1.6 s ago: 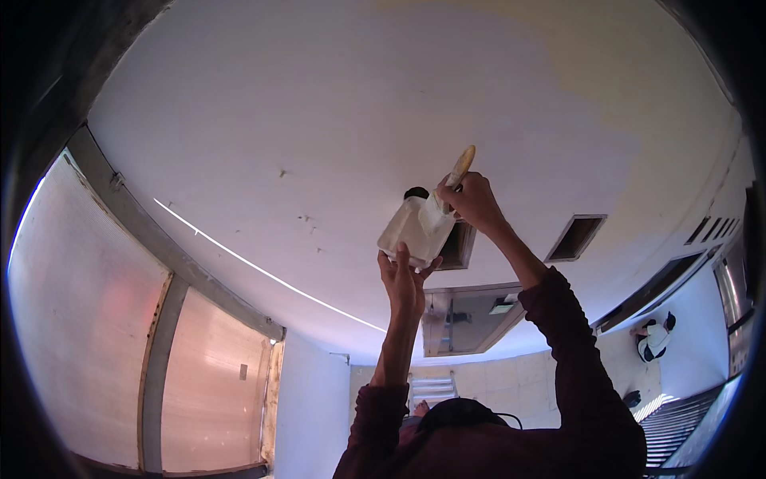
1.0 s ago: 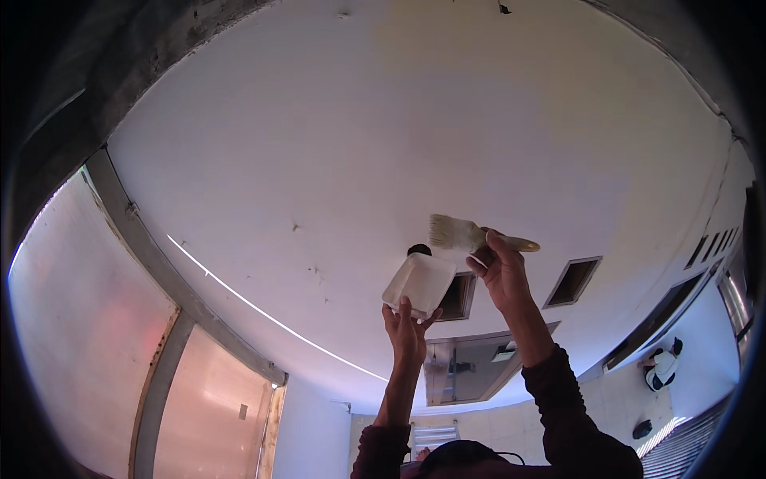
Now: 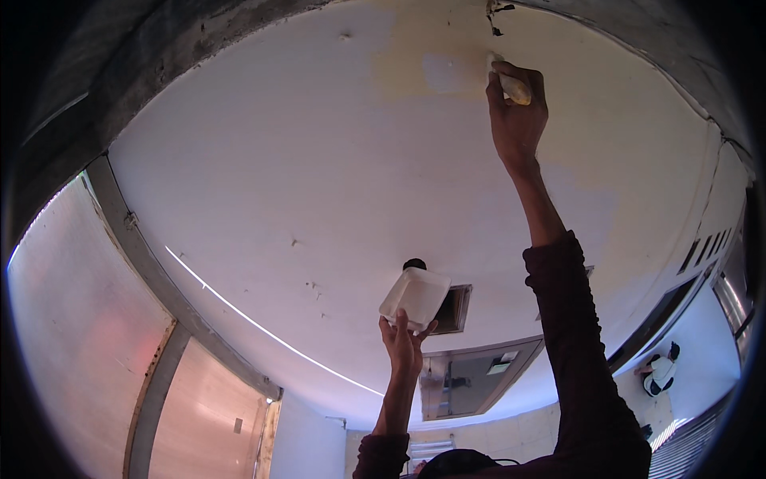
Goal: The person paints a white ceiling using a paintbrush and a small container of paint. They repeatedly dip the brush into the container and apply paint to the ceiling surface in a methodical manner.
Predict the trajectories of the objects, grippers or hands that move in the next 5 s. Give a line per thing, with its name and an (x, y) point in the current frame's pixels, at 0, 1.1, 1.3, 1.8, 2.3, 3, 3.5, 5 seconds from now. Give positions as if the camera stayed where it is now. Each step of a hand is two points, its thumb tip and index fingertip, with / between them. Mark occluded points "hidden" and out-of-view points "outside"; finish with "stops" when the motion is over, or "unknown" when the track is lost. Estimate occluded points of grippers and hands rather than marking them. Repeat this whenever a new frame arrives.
paintbrush with yellow handle: (507, 81) (450, 94) (360, 105) (529, 92) (452, 54) (446, 46) (446, 43) (515, 47)
right hand: (489, 78)/(492, 68) (443, 95)/(442, 83) (360, 109)/(355, 100) (516, 89)/(518, 80) (469, 70)/(469, 60) (468, 61)/(467, 53) (471, 56)/(471, 50) (497, 52)/(501, 46)

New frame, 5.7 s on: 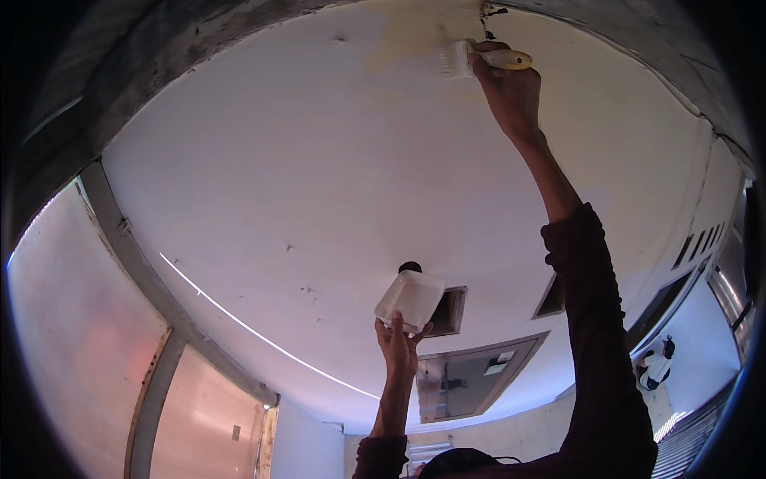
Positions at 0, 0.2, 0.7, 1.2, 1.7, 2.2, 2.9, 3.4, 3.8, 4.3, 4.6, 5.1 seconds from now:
paintbrush with yellow handle: (481, 59) (448, 41) (474, 27) (363, 102) (497, 90) (341, 109) (361, 141) (503, 104) (445, 132) (537, 105) (384, 117) (483, 84)
right hand: (469, 57)/(473, 47) (448, 47)/(439, 33) (457, 35)/(454, 23) (367, 107)/(358, 99) (483, 93)/(482, 81) (340, 118)/(335, 107) (369, 143)/(358, 137) (494, 100)/(497, 90) (445, 140)/(436, 131) (522, 101)/(525, 92) (379, 120)/(375, 113) (471, 81)/(471, 73)

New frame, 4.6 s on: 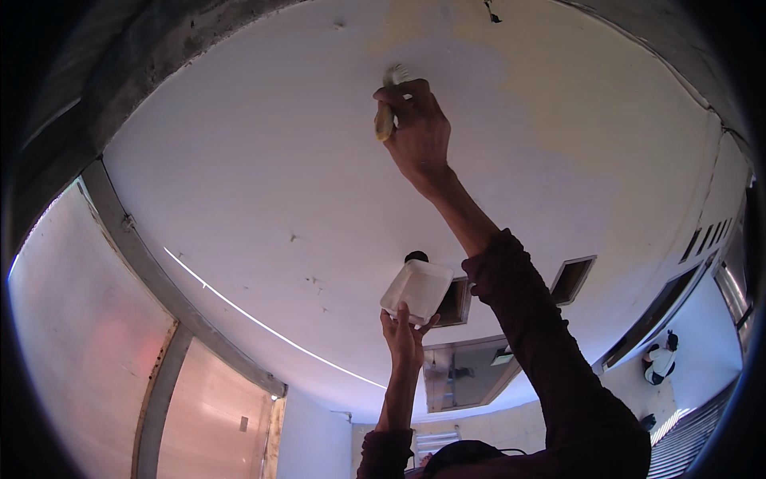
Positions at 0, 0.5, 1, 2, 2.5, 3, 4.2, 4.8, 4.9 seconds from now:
paintbrush with yellow handle: (388, 103) (490, 68) (450, 235) (467, 246) (431, 253) (447, 249) (444, 26) (373, 30) (379, 26)
white plastic paint container: (416, 291) (417, 290) (417, 290) (419, 294) (420, 294) (419, 294) (383, 365) (388, 370) (388, 369)
left hand: (398, 304)/(396, 299) (400, 303)/(399, 298) (401, 302)/(401, 297) (410, 314)/(404, 307) (411, 312)/(405, 304) (409, 312)/(405, 304) (368, 389)/(362, 375) (373, 394)/(368, 380) (372, 395)/(368, 381)
right hand: (382, 106)/(378, 98) (478, 65)/(477, 57) (442, 236)/(445, 235) (460, 248)/(461, 245) (425, 257)/(436, 257) (439, 252)/(446, 252) (450, 34)/(429, 20) (384, 36)/(360, 29) (392, 33)/(368, 25)

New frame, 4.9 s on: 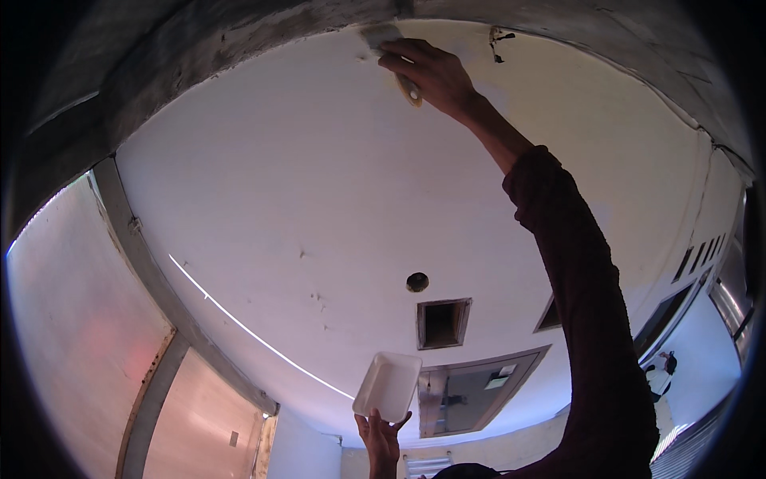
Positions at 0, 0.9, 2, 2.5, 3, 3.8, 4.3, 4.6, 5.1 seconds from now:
paintbrush with yellow handle: (396, 62) (405, 57) (435, 41) (460, 43) (440, 60) (426, 59) (430, 42) (430, 39) (426, 45)
right hand: (406, 70)/(386, 61) (400, 68)/(398, 60) (424, 39)/(425, 35) (454, 44)/(454, 33) (444, 59)/(442, 49) (432, 63)/(428, 54) (426, 42)/(430, 37) (430, 41)/(434, 36) (434, 45)/(436, 38)

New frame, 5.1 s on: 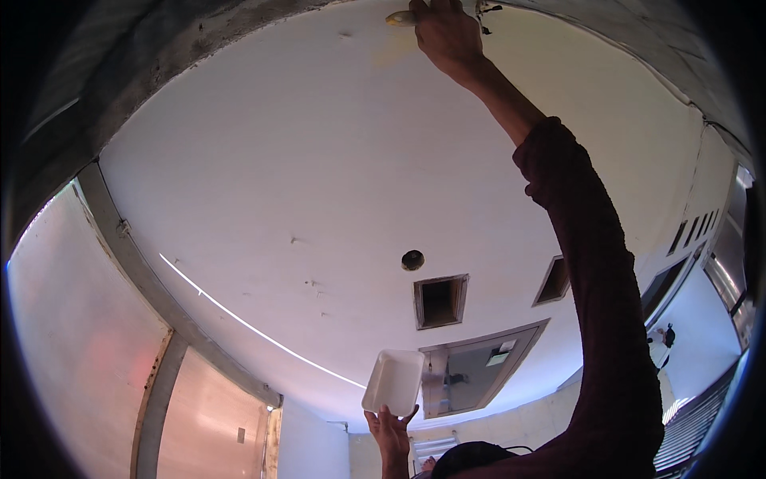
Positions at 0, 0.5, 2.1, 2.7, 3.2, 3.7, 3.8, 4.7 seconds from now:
paintbrush with yellow handle: (416, 17) (409, 19) (450, 19) (411, 30) (367, 69) (468, 38) (436, 43) (415, 47)
right hand: (424, 17)/(426, 10) (418, 21)/(420, 12) (461, 20)/(455, 14) (408, 37)/(407, 29) (371, 71)/(363, 61) (454, 44)/(454, 35) (424, 52)/(424, 39) (408, 51)/(408, 41)

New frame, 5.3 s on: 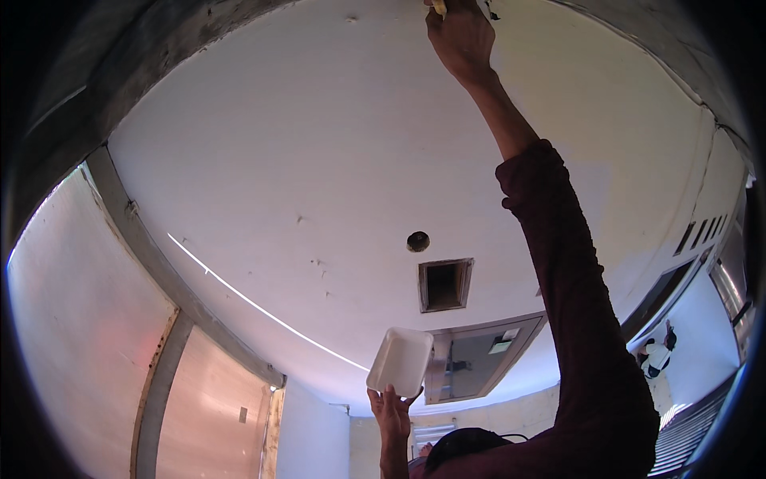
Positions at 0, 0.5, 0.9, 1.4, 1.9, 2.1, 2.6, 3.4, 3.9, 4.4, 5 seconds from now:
paintbrush with yellow handle: (439, 7) (423, 263) (424, 332) (454, 307) (460, 28) (484, 24) (376, 30) (334, 20) outside (366, 36) (387, 68)
white plastic paint container: (400, 362) (410, 346) (412, 352) (408, 335) (407, 344) (401, 349) (406, 351) (399, 357) stops
left hand: (390, 386)/(380, 374) (395, 370)/(387, 355) (406, 368)/(397, 352) (394, 359)/(389, 344) (391, 370)/(385, 355) (388, 375)/(382, 360) (391, 375)/(384, 362) (385, 380)/(379, 368) stops
right hand: (433, 13)/(432, 4) (419, 272)/(414, 264) (422, 340)/(420, 331) (468, 293)/(460, 293) (456, 27)/(458, 22) (472, 22)/(477, 14) (380, 37)/(378, 25) (344, 19)/(340, 9) outside (361, 45)/(358, 38) (390, 75)/(384, 66)

